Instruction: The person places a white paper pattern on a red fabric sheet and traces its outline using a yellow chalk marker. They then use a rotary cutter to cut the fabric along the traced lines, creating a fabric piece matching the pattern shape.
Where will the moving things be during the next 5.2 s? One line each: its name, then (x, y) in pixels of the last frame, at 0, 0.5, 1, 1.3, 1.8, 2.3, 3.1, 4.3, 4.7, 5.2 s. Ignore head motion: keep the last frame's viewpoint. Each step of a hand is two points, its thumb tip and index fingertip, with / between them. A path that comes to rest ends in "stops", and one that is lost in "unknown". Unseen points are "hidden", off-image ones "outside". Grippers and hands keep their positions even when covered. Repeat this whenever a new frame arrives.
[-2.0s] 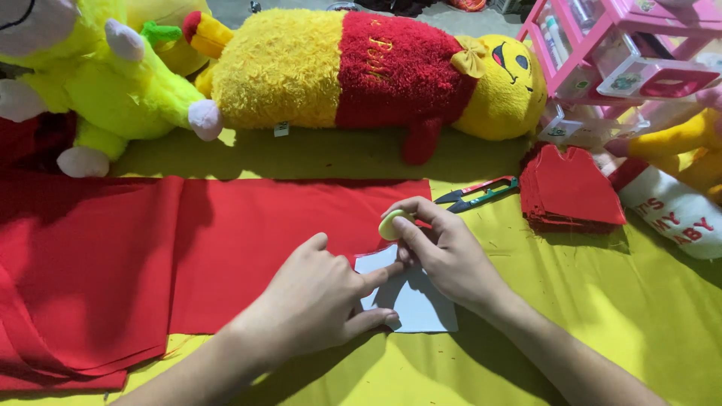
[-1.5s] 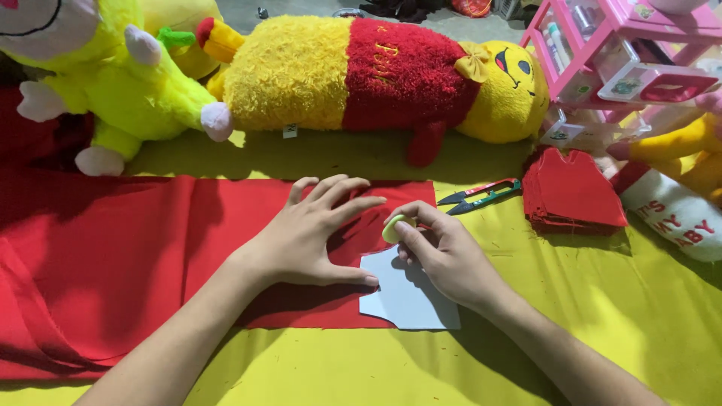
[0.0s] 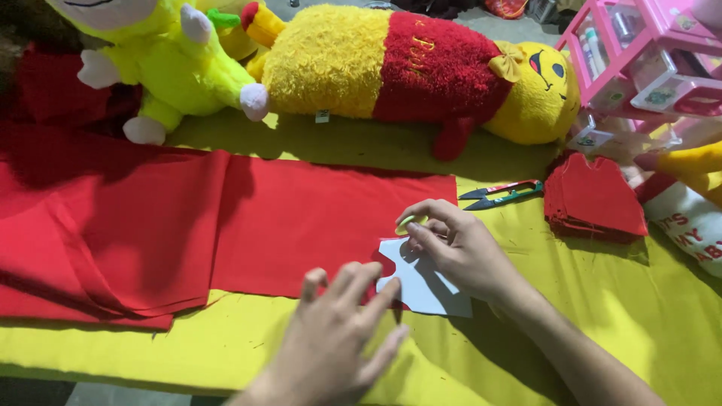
yellow round chalk: (410, 224) (408, 225) (403, 229) (403, 231) (402, 231) (408, 231) (394, 231) (375, 242) (378, 240) (379, 251)
left hand: (405, 332)/(397, 282) (461, 326)/(420, 269) (480, 322)/(425, 275) (477, 326)/(423, 275) (470, 313)/(427, 273) (471, 316)/(424, 277) (467, 319)/(426, 282) (474, 314)/(425, 259) (478, 320)/(428, 265) (473, 316)/(425, 272)
right hand: (408, 228)/(401, 224) (406, 230)/(400, 231) (402, 229)/(399, 231) (400, 233)/(397, 232) (399, 233)/(396, 235) (396, 244)/(402, 222) (399, 235)/(387, 220) (372, 252)/(373, 250) (383, 257)/(362, 236) (377, 249)/(373, 240)

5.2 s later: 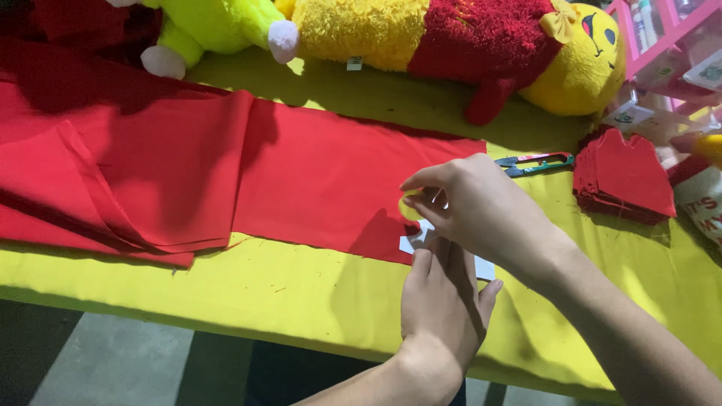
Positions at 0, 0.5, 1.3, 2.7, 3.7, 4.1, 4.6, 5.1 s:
yellow round chalk: (411, 206) (406, 199) (411, 208) hidden (484, 200) (456, 217) (418, 224) (417, 227)
left hand: (495, 280)/(449, 234) (493, 279)/(452, 251) (489, 279)/(448, 256) (462, 284)/(467, 273) (422, 245)/(439, 222) (408, 253)/(449, 197) (407, 253)/(453, 169) (402, 258)/(454, 172)
right hand: (410, 204)/(405, 195) (406, 200)/(408, 200) (416, 213)/(427, 219) (370, 234)/(413, 238) (468, 243)/(483, 199) (468, 225)/(460, 216) (437, 226)/(417, 222) (428, 235)/(415, 225)

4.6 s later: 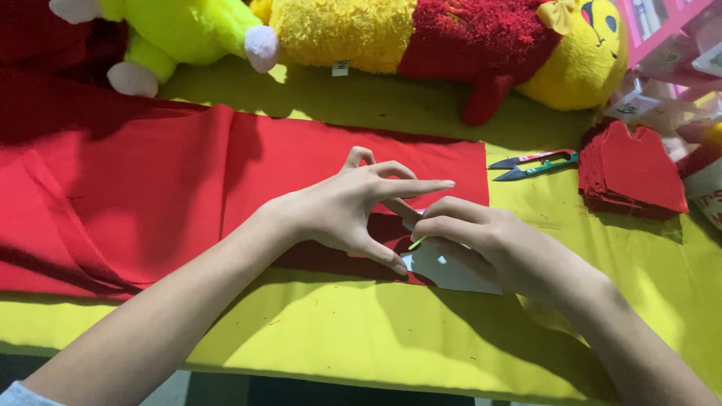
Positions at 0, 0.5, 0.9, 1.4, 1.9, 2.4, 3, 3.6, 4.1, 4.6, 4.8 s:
yellow round chalk: (417, 242) (414, 244) (411, 242) (397, 243) (415, 248) (407, 248) (405, 265) (450, 259) (446, 275) (442, 266) (439, 270)
left hand: (407, 275)/(452, 182) (403, 281)/(453, 183) (398, 285)/(454, 181) (393, 288)/(451, 177) (391, 293)/(453, 177) (387, 297)/(451, 171) (388, 295)/(451, 172) (415, 265)/(436, 241) (408, 270)/(435, 233) stops
right hand: (438, 244)/(417, 239) (429, 254)/(414, 243) (425, 251)/(413, 235) (404, 252)/(397, 244) (416, 267)/(394, 222) (408, 267)/(389, 230) (404, 285)/(388, 261) (462, 284)/(439, 237) (457, 293)/(434, 263) (450, 270)/(428, 251) (449, 275)/(428, 254)

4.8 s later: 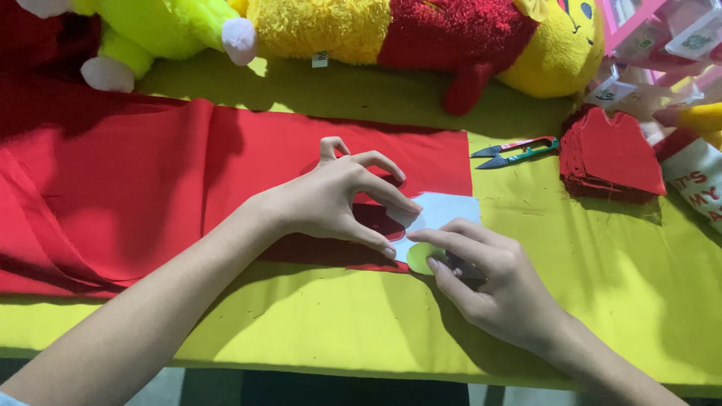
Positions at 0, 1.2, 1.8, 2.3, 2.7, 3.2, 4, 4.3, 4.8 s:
white paper pattern: (437, 230) (437, 230) (437, 230) (437, 230) (437, 230) (449, 231) (649, 134) (627, 145) (629, 148)
yellow round chalk: (424, 258) hidden hidden (432, 229) (505, 215) (495, 216) stops
left hand: (393, 260)/(419, 215) (390, 261)/(416, 215) (392, 253)/(415, 216) (388, 255)/(416, 214) (391, 256)/(415, 213) (399, 255)/(434, 166) (620, 133)/(620, 95) (613, 143)/(607, 125) (616, 126)/(610, 113)
right hand: (431, 261)/(410, 241) (430, 275)/(397, 253) (403, 273)/(381, 246) (441, 231)/(415, 220) (492, 219)/(485, 212) (476, 220)/(492, 194) (656, 177)/(673, 139) (642, 182)/(650, 151) (631, 185)/(676, 148)

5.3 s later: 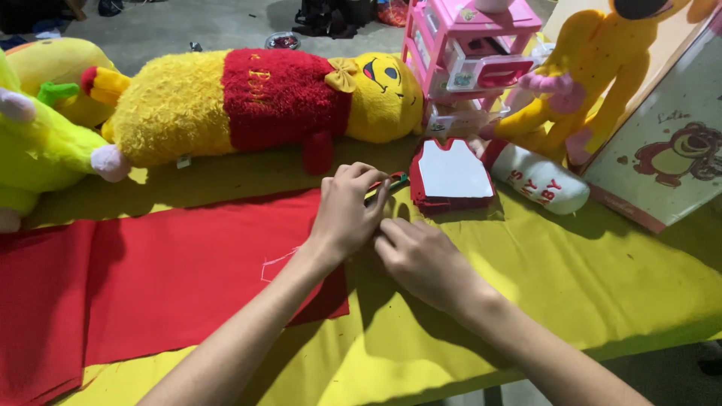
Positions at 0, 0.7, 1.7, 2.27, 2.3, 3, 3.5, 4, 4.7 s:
yellow round chalk: (406, 220) (461, 172) (449, 174) stops
red and green thread snips: (381, 187) (377, 191) (361, 217) (373, 244) (372, 245) (378, 242) (378, 241) (383, 223) (379, 226)
left hand: (388, 187)/(391, 183) (355, 179)/(367, 170) (267, 212)/(274, 177) (307, 212)/(299, 209) (307, 212)/(299, 209) (310, 218)/(282, 229) (305, 218)/(293, 230) (291, 217)/(287, 196) (315, 203)/(312, 197)
right hand: (389, 250)/(384, 243) (445, 181)/(449, 170) (351, 216)/(345, 227) (351, 248)/(335, 243) (349, 250)/(334, 245) (346, 242)/(365, 267) (340, 240)/(379, 252) (345, 237)/(340, 221) (410, 179)/(449, 150)

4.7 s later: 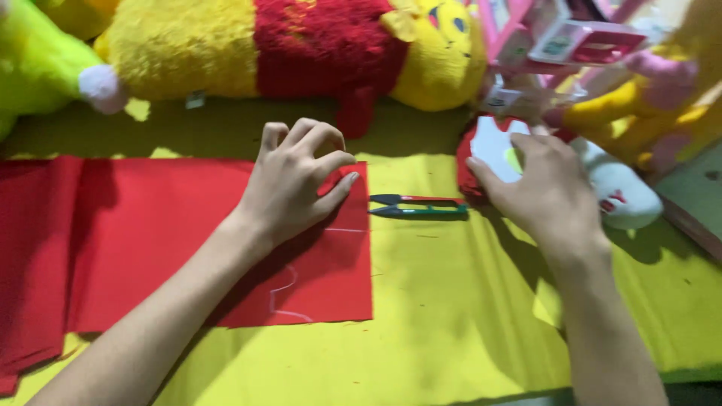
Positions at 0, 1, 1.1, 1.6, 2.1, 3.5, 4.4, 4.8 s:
white paper pattern: (498, 148) (518, 150) (517, 147) (550, 84) (349, 180) (331, 194) stops
yellow round chalk: (514, 159) (540, 158) (551, 154) (688, 96) (402, 179) hidden hidden hidden
left hand: (355, 174)/(351, 166) (510, 176)/(498, 171) (502, 167)/(497, 166) (525, 100)/(530, 99) (345, 210)/(325, 210) (316, 224)/(331, 208) (319, 229)/(334, 209) (320, 229)/(335, 207)
right hand: (469, 162)/(517, 133) (528, 157)/(546, 154) (534, 150)/(557, 140) (683, 77)/(670, 70) (388, 186)/(382, 171) (376, 230)/(365, 221) stops

